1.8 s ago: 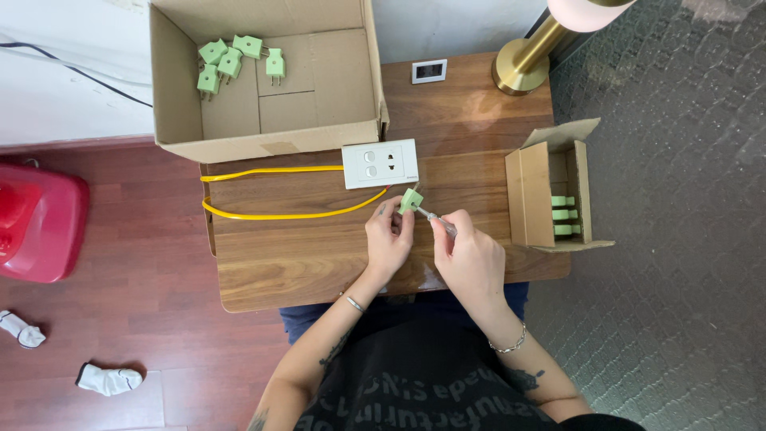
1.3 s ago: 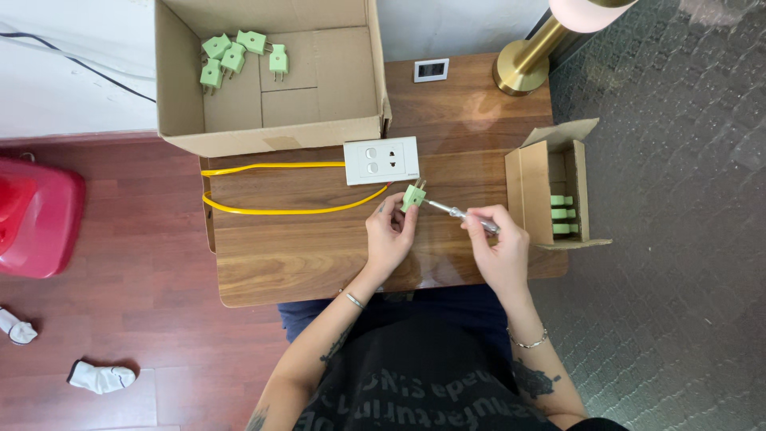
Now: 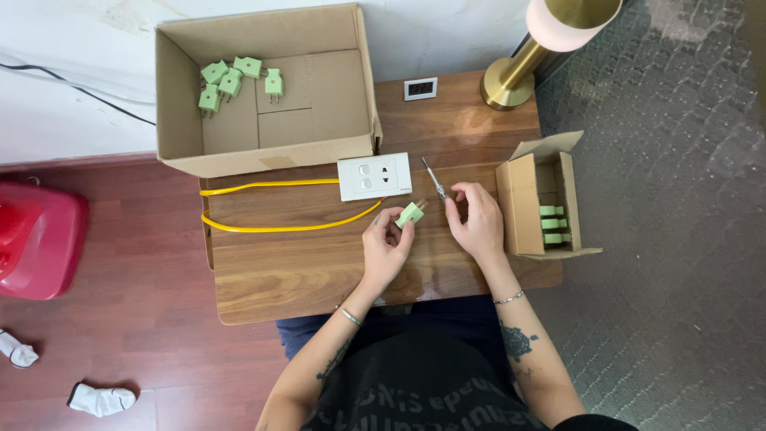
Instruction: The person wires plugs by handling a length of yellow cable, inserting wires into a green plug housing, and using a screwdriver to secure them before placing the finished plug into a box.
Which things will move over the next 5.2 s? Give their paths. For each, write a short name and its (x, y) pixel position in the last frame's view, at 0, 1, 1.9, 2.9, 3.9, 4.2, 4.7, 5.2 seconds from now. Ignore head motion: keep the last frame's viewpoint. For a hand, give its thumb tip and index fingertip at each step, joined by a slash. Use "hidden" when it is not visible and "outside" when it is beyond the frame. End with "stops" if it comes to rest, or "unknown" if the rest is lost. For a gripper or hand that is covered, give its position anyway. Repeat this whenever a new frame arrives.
green plug: (410, 214) (580, 194) hidden hidden (551, 199) stops
green plug housing: (274, 84) (274, 84) (274, 84) (274, 84) (275, 76) (275, 73) (308, 67) (385, 172)
left hand: (408, 223)/(406, 214) (582, 209)/(577, 191) (540, 199)/(543, 203) (538, 204)/(544, 202) (267, 72)/(265, 67) (274, 82)/(267, 82) (312, 77)/(302, 62) (388, 190)/(387, 163)

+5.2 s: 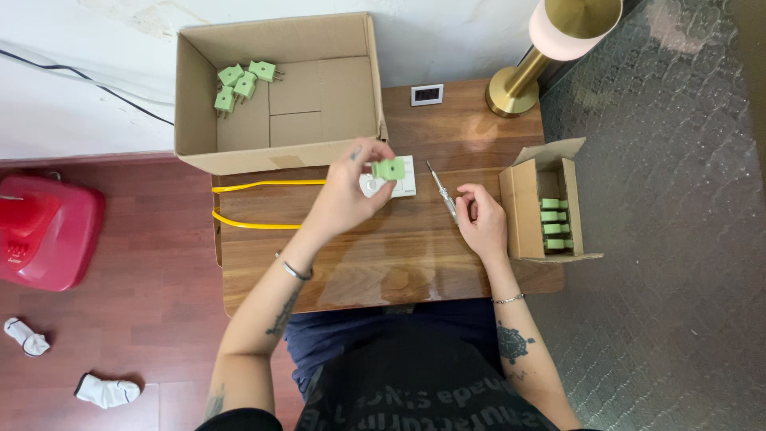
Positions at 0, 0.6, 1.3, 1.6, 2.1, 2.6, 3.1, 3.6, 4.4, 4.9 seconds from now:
clear tester screwdriver: (444, 194) (444, 194) (444, 194) (444, 192) (452, 196) (456, 206) (442, 206) (435, 209) (426, 224) (436, 217)
green plug housing: (389, 169) (418, 222) (418, 222) (417, 221) (417, 220) (417, 220) stops
left hand: (391, 186)/(391, 159) (420, 233)/(407, 235) (425, 230)/(415, 216) stops
right hand: (460, 201)/(460, 192) (459, 201)/(458, 191) (457, 200)/(456, 191) (445, 204)/(455, 196) (450, 204)/(461, 203) (440, 203)/(454, 200) (421, 204)/(436, 202) (415, 207)/(430, 205) (416, 221)/(413, 225) (424, 221)/(431, 211)

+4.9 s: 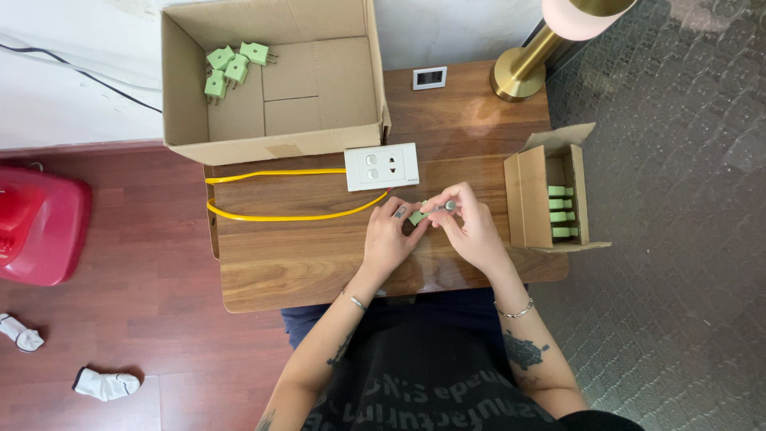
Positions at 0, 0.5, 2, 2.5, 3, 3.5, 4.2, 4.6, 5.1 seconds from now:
right hand: (431, 213)/(438, 203) (426, 210)/(425, 182) (415, 219)/(429, 205) (431, 215)/(422, 195) (431, 206)/(415, 200) (420, 217)/(425, 205) (421, 212)/(423, 200) (437, 205)/(422, 189) (431, 210)/(426, 205)

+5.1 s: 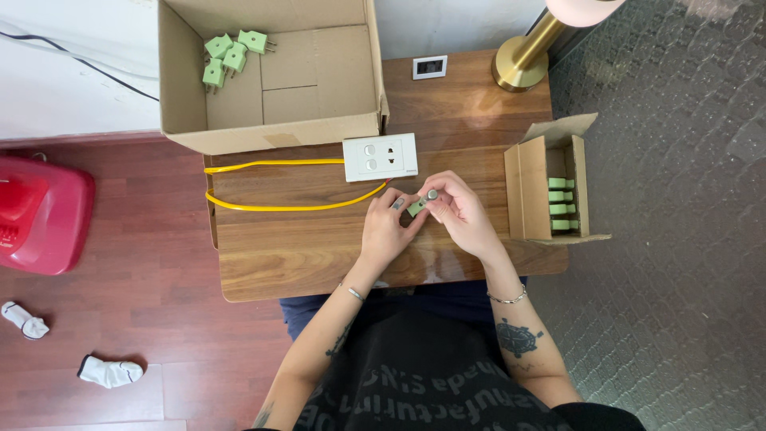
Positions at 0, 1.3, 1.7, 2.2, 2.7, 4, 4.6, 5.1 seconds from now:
clear tester screwdriver: (429, 198) (435, 203) (429, 197) (432, 200) (438, 196) (465, 154) stops
left hand: (425, 210)/(419, 200) (422, 211)/(420, 198) (424, 211)/(418, 200) (424, 211)/(417, 202) (425, 212)/(420, 199) (426, 211)/(420, 196) (420, 214)/(414, 197) (418, 226)/(415, 209)
right hand: (428, 199)/(424, 195) (418, 208)/(433, 198) (431, 200)/(419, 195) (422, 205)/(425, 193) (427, 200)/(433, 188) (452, 193)/(441, 188) (448, 192)/(438, 184) (440, 200)/(433, 192)

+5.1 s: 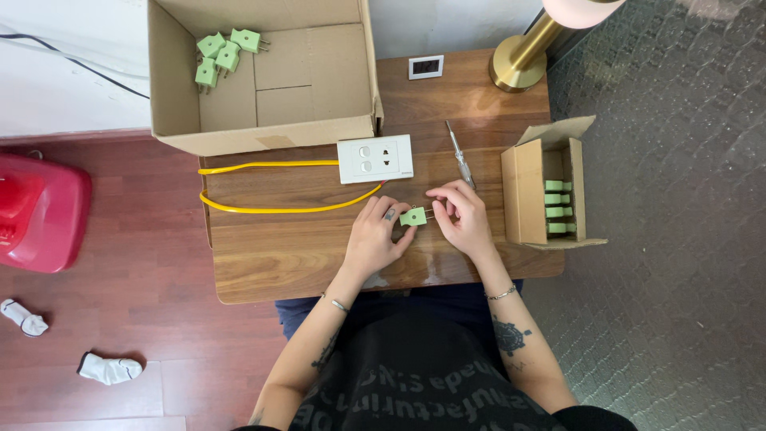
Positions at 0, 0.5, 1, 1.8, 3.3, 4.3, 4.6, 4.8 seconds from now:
right hand: (434, 202)/(427, 194) (418, 225)/(419, 205) (419, 226)/(417, 206) (430, 200)/(436, 180) (428, 202)/(422, 197) (433, 208)/(431, 208) stops

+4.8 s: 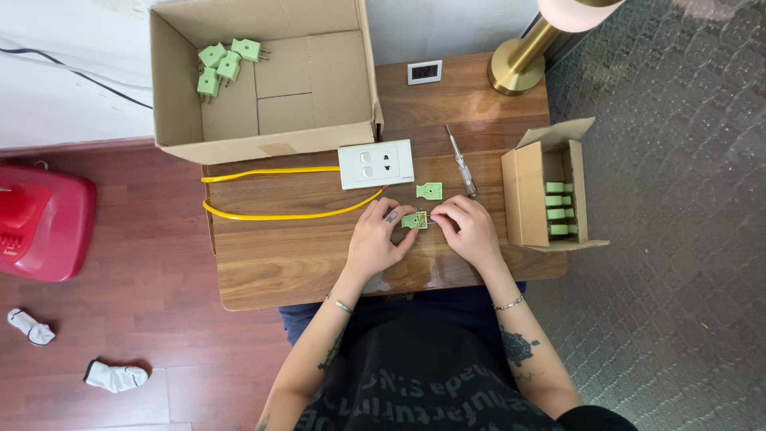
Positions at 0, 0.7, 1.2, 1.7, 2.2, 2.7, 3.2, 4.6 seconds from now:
left hand: (414, 230)/(414, 213) (414, 230)/(413, 212) (414, 230)/(412, 212) (414, 229)/(413, 212) (414, 229)/(413, 212) (413, 230)/(412, 213) (410, 275)/(442, 246) outside
right hand: (434, 215)/(434, 215) (438, 206)/(439, 207) (435, 213)/(435, 212) (429, 224)/(431, 223) (430, 223)/(433, 223) (436, 211)/(437, 212) (427, 229)/(425, 213) (420, 231)/(421, 216)

